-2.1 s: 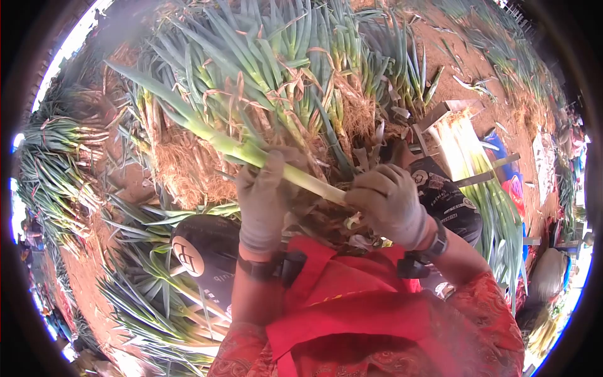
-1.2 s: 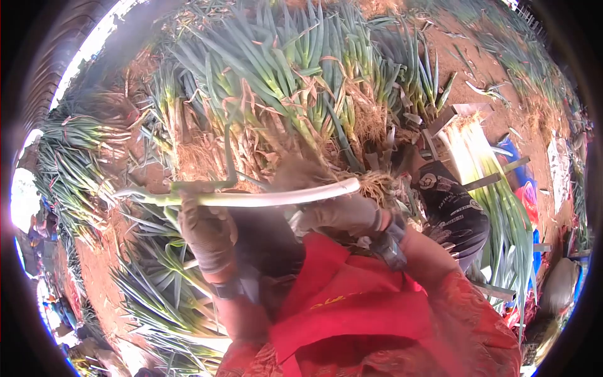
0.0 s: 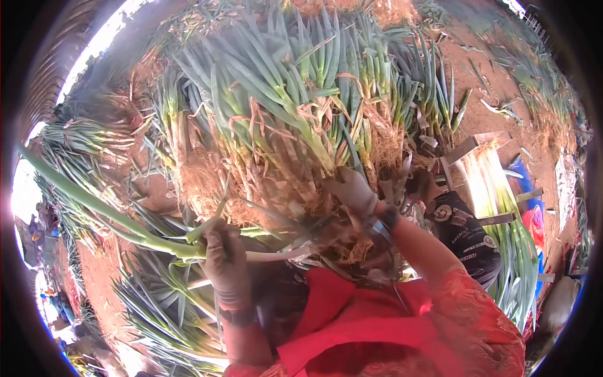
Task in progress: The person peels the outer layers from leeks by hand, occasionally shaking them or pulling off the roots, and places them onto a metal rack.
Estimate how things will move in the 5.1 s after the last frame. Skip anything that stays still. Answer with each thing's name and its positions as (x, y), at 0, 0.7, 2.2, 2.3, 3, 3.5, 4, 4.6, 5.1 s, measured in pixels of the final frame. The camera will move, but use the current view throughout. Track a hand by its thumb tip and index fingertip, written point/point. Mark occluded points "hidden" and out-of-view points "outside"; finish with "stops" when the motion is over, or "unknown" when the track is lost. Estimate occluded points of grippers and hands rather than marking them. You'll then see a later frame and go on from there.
slender leek: (193, 252) (311, 241) (210, 236) (200, 237) (244, 242) (257, 233) (264, 238) (311, 221) (366, 205)
long leek with bushy roots: (303, 132) (353, 263) (255, 278) (232, 238) (275, 257) (368, 249) (402, 223) hidden (558, 268)
left hand: (215, 232)/(220, 225) (350, 234)/(351, 217) (229, 219)/(220, 202) (218, 220)/(209, 205) (280, 226)/(285, 215) (302, 240)/(284, 206) (310, 235)/(299, 222) (345, 209)/(345, 193) (393, 195)/(388, 188)
right hand: (325, 185)/(331, 184) (363, 260)/(356, 250) (437, 333)/(430, 335) (471, 322)/(459, 324) (378, 247)/(347, 249) (524, 189)/(485, 175) (392, 250)/(393, 211) unknown

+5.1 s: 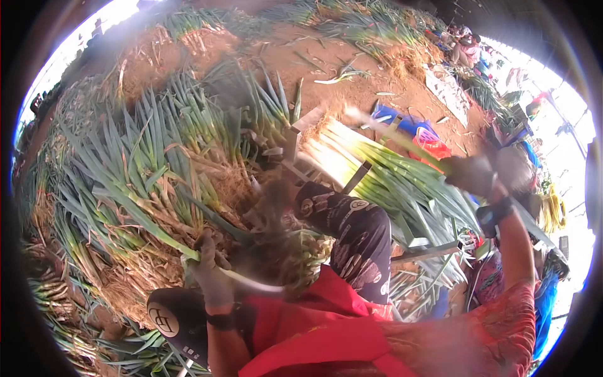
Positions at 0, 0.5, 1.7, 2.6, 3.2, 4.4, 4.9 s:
slender leek: (196, 255) (201, 250) (243, 226) (477, 145) (362, 169) (285, 272) (270, 283)
long leek with bushy roots: (452, 170) (384, 177) (378, 172) (378, 172) hidden hidden hidden
left hand: (208, 237)/(210, 231) (214, 230)/(213, 226) (209, 217)/(221, 193) (265, 239)/(277, 237) (239, 238)/(248, 236) (209, 272)/(199, 271) (214, 313)/(206, 306)
right hand: (449, 182)/(445, 160) (378, 197)/(374, 184) (331, 252)/(312, 229) (458, 133)/(453, 133) (342, 178)/(344, 170) (267, 284)/(264, 277) (254, 298)/(251, 288)

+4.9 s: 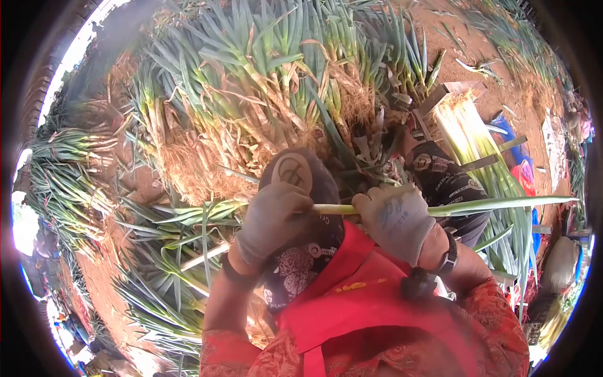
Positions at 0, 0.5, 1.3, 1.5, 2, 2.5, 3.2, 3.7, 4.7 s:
slender leek: (396, 209) (390, 212) (387, 213) (383, 211) (391, 220) (166, 219) hidden hidden hidden
thick leek with broad leaves: hidden hidden hidden hidden hidden hidden (239, 79) (242, 73) (303, 136)
left hand: (311, 214)/(308, 203) (300, 222)/(299, 212) (291, 211)/(294, 208) (235, 200)/(237, 200) (170, 216)/(170, 226) (189, 248)/(191, 246) (162, 357)/(158, 357) (168, 161)/(175, 152) (303, 152)/(303, 137)
right hand: (364, 219)/(368, 207) (363, 217)/(364, 211) (359, 217)/(358, 205) (368, 218)/(364, 204) (385, 227)/(387, 219) (313, 217)/(295, 201) (344, 188)/(343, 175) (269, 116)/(281, 110) (316, 175)/(322, 165)

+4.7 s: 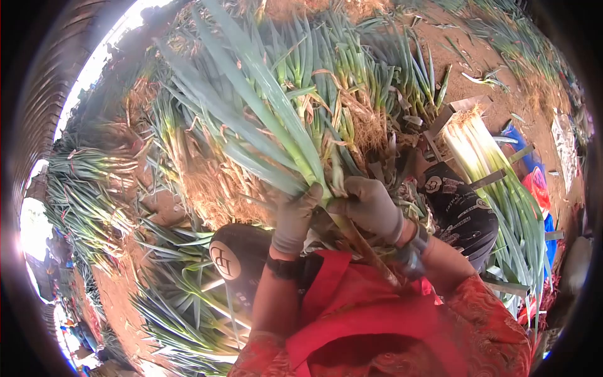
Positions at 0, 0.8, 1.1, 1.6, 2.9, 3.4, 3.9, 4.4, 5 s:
thick leek with broad leaves: (316, 181) (291, 190) (272, 192) (259, 201) (306, 175) (314, 180) (322, 169) (319, 178) (317, 184)
left hand: (319, 185)/(318, 170) (310, 194)/(306, 173) (306, 203)/(301, 171) (303, 218)/(308, 190) (306, 182)/(302, 181) (356, 234)/(352, 231) (307, 219)/(312, 205) (310, 211)/(314, 193) (314, 206)/(318, 206)
right hand: (331, 205)/(337, 196) (339, 211)/(331, 207) (338, 216)/(324, 215) (338, 227)/(333, 227) (356, 220)/(350, 219) (352, 222)/(353, 199) (365, 223)/(351, 228) (362, 230)/(349, 240) (363, 225)/(349, 230)

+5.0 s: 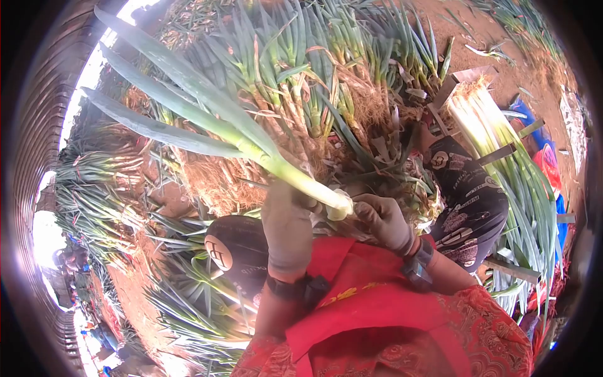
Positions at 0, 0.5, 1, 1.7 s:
thick leek with broad leaves: (275, 165) (274, 143) (256, 180) (229, 218)
left hand: (302, 187)/(307, 187) (335, 203)/(340, 198) (274, 171)/(269, 154) (207, 204)/(219, 187)
right hand: (359, 206)/(347, 211) (365, 192)/(360, 187) (349, 192)/(358, 175) (338, 197)/(334, 182)

